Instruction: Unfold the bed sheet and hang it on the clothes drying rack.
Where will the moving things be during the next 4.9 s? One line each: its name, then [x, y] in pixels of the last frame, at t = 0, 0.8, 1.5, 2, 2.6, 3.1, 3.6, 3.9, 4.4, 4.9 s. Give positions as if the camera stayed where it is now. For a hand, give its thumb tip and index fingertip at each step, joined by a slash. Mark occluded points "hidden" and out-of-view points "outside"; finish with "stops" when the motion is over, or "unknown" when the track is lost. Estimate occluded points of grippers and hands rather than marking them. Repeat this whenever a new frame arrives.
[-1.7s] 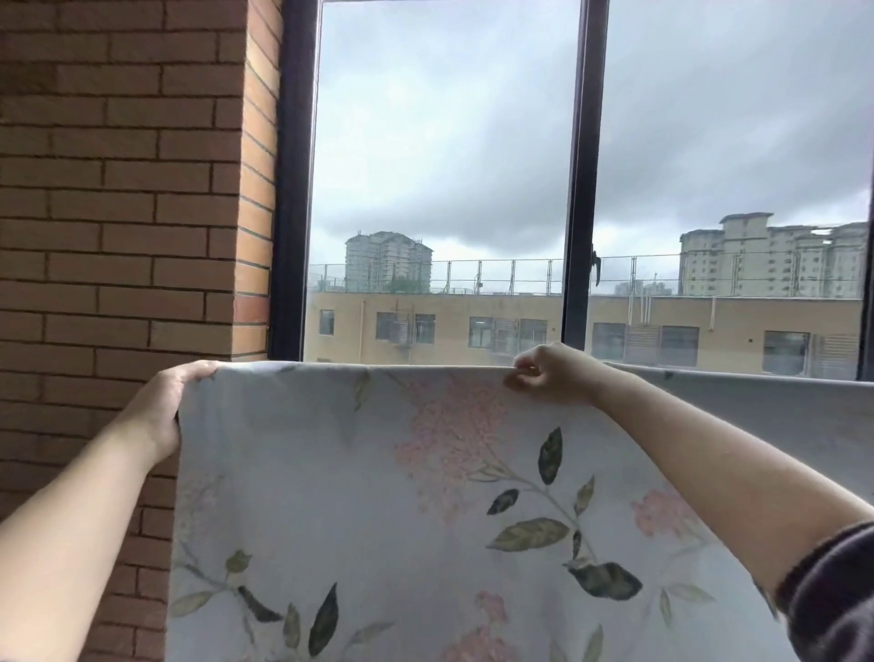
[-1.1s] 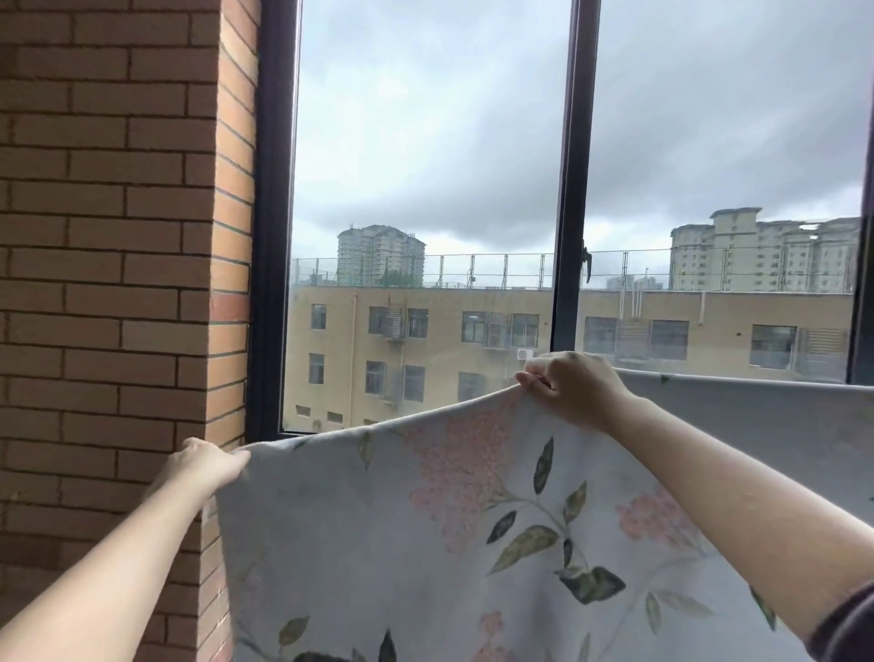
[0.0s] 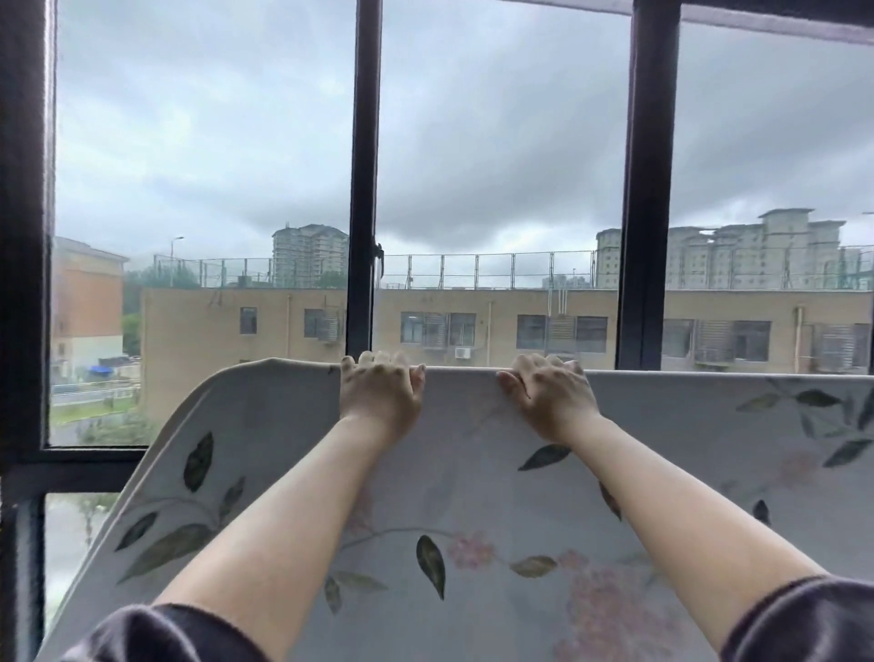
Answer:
floral bed sheet: [492, 519] [672, 502] [871, 503] outside outside outside outside outside outside outside
left hand: [419, 365]/[400, 372] [683, 360]/[648, 375] outside/[849, 385] outside outside outside outside outside outside outside
right hand: [498, 367]/[518, 379] [761, 365]/[765, 389] outside outside outside outside outside outside outside outside

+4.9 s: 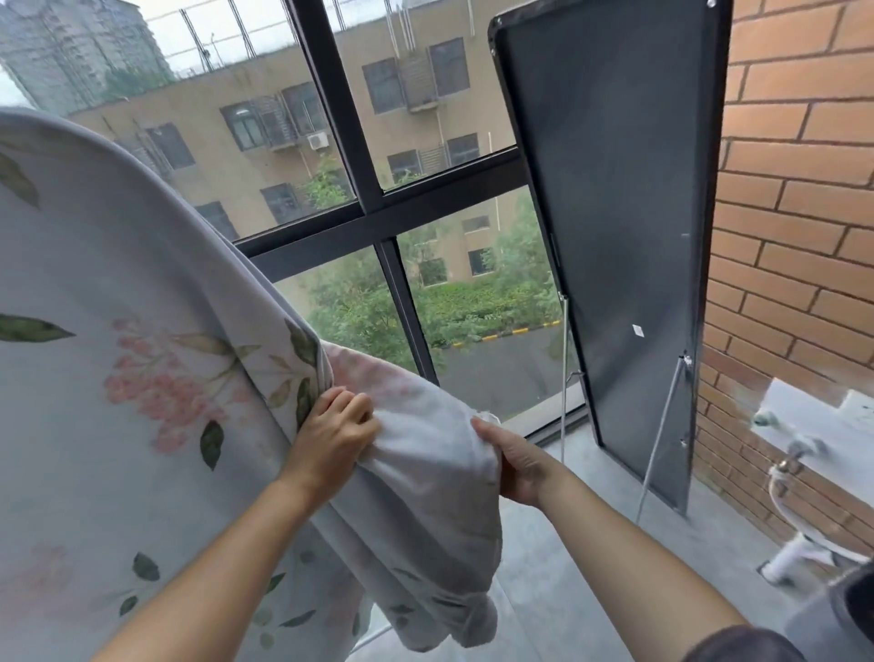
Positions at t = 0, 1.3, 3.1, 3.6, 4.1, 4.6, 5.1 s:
floral bed sheet: [191, 410] [385, 338] [331, 299] [308, 346] [166, 429] [71, 479] [78, 497]
left hand: [351, 439]/[361, 440] [445, 186]/[445, 172] unknown
right hand: [466, 422]/[451, 429] [633, 129]/[620, 137] outside [609, 70]/[597, 66] [511, 283]/[501, 284] [414, 477]/[401, 466] [307, 653]/[296, 656]

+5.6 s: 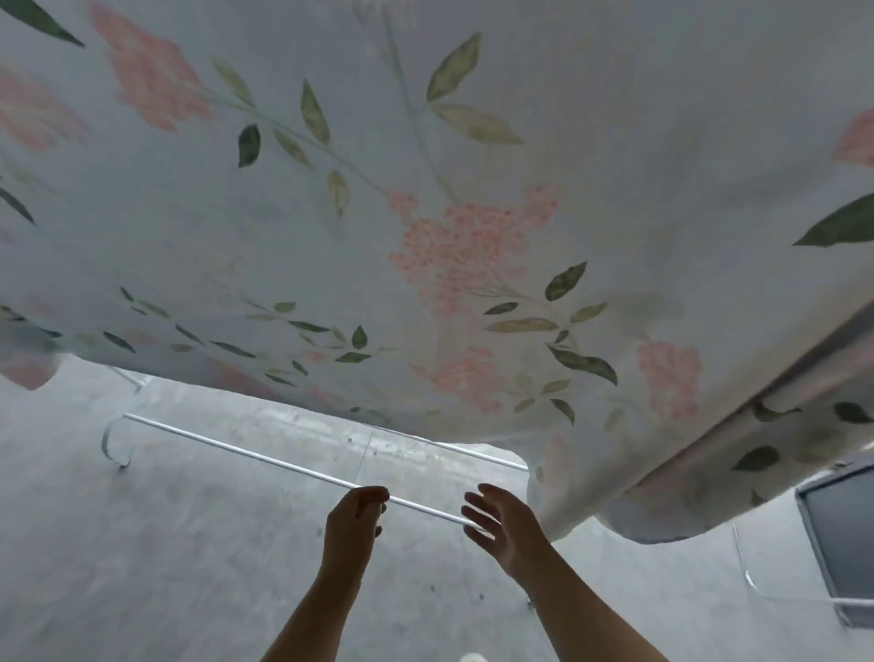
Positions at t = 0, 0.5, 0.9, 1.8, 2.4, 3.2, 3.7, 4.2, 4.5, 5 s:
floral bed sheet: [437, 225] [437, 225] [398, 344] [448, 373] [500, 406] [436, 359] [404, 342] [353, 328] stops
left hand: [376, 507]/[389, 496] [355, 438]/[355, 431] [377, 399]/[383, 391] [429, 429]/[435, 410] [461, 455]/[467, 423] [359, 407]/[363, 398] [358, 395]/[355, 387] [320, 422]/[322, 417] [253, 441]/[252, 437] [165, 408]/[178, 398]
right hand: [483, 496]/[476, 494] [426, 441]/[427, 444] [432, 411]/[428, 400] [473, 443]/[480, 421] [515, 475]/[520, 462] [441, 399]/[436, 388] [437, 393]/[432, 391] [386, 440]/[385, 436] [328, 446]/[327, 441] [200, 412]/[220, 395]

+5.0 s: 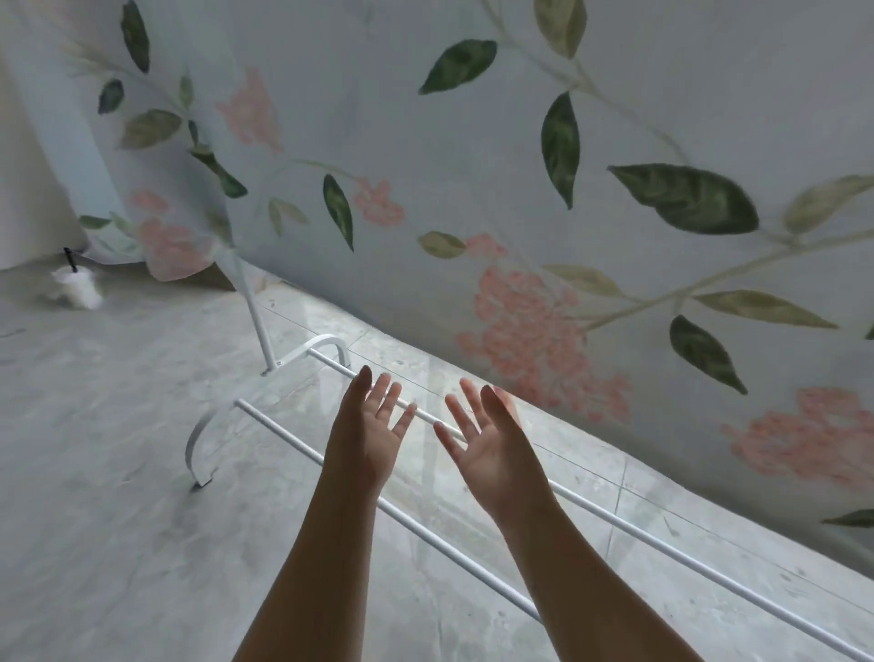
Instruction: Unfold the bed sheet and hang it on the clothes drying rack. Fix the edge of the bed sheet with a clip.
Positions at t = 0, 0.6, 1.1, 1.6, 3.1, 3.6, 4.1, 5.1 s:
floral bed sheet: [505, 205] [420, 166] [400, 152] outside outside outside outside hidden
left hand: [366, 370]/[378, 366] [364, 277]/[365, 266] [353, 299]/[357, 294] [155, 89]/[161, 90] outside outside outside outside
right hand: [476, 380]/[477, 372] [462, 283]/[469, 269] [440, 304]/[438, 316] [261, 80]/[252, 104] outside outside outside outside

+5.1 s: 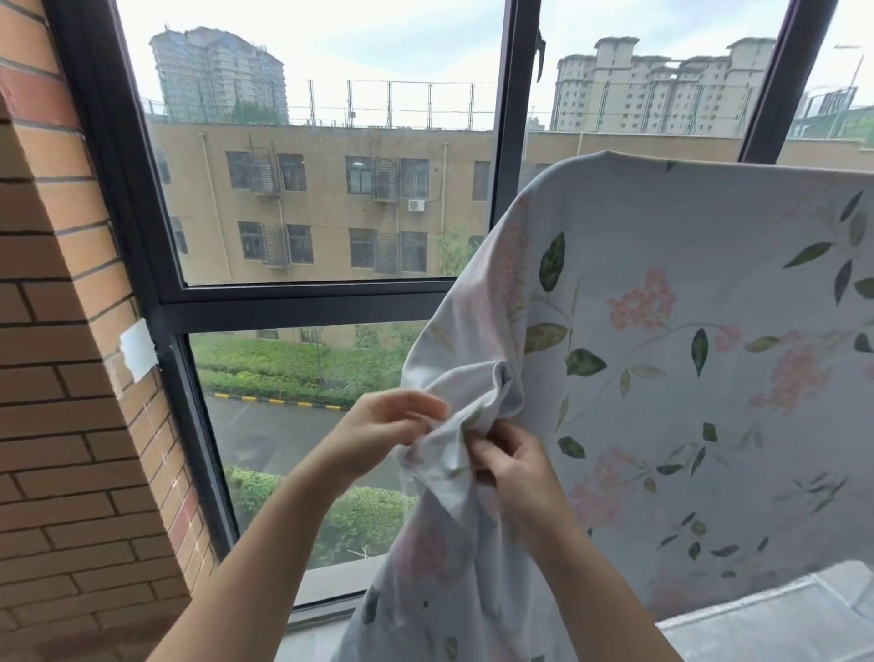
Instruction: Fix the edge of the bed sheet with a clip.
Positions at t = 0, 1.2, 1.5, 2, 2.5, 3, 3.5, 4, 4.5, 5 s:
floral bed sheet: [655, 396] [699, 374] [699, 374] [649, 382] [662, 387] [691, 382] [685, 385] [676, 383] [669, 376] [660, 374]
large light blue plastic clip: hidden [459, 398] [459, 398] [459, 398] [459, 398] [459, 398] [463, 412] [452, 404] [458, 405] [428, 413]
left hand: [427, 432]/[447, 416] [420, 303]/[424, 305] [449, 341]/[420, 298] [365, 271]/[334, 254] [354, 331]/[315, 320] [481, 414]/[436, 381] [469, 428]/[427, 379] [412, 355]/[396, 356] [465, 428]/[441, 380] [402, 429]/[409, 399]
right hand: [464, 436]/[450, 429] [561, 357]/[538, 346] [514, 382]/[513, 374] [543, 333]/[538, 329] [543, 333]/[542, 334] [539, 321]/[527, 308] [541, 327]/[534, 315] [532, 353]/[524, 345] [497, 389]/[494, 367] [522, 367]/[502, 348]

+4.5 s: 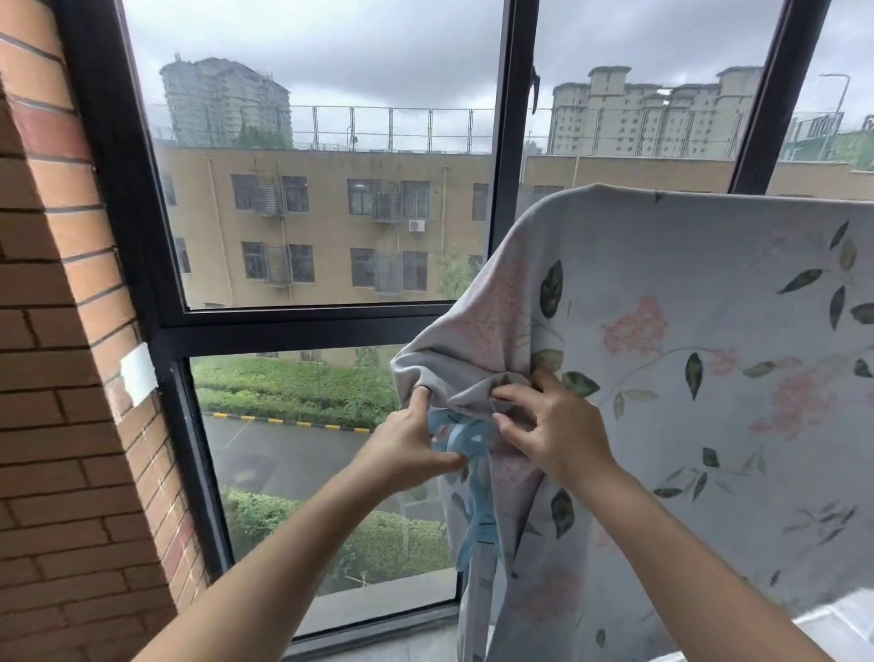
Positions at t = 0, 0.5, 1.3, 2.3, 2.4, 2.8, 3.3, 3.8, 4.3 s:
floral bed sheet: [669, 403] [662, 400] [640, 409] [671, 394] [672, 391] [668, 384] [676, 381] [657, 386] [597, 409]
large light blue plastic clip: [457, 433] [427, 442] [485, 421] [550, 455] [554, 454] [564, 446] [580, 443] [561, 438] [453, 440]
large light blue plastic clip: [479, 519] [479, 519] [479, 519] [479, 519] [479, 519] [484, 505] [500, 506] [499, 495] [319, 461]
left hand: [464, 457]/[440, 407] [401, 459]/[408, 428] [470, 479]/[461, 427] [470, 536]/[463, 519] [485, 538]/[466, 519] [440, 515]/[436, 510] [504, 546]/[462, 513] [469, 509]/[454, 487] [314, 474]/[289, 454]
right hand: [497, 417]/[493, 394] [521, 394]/[501, 375] [483, 423]/[468, 433] [548, 469]/[560, 451] [549, 467]/[561, 452] [560, 461]/[575, 440] [576, 458]/[599, 436] [558, 451]/[571, 433] [455, 462]/[440, 444]

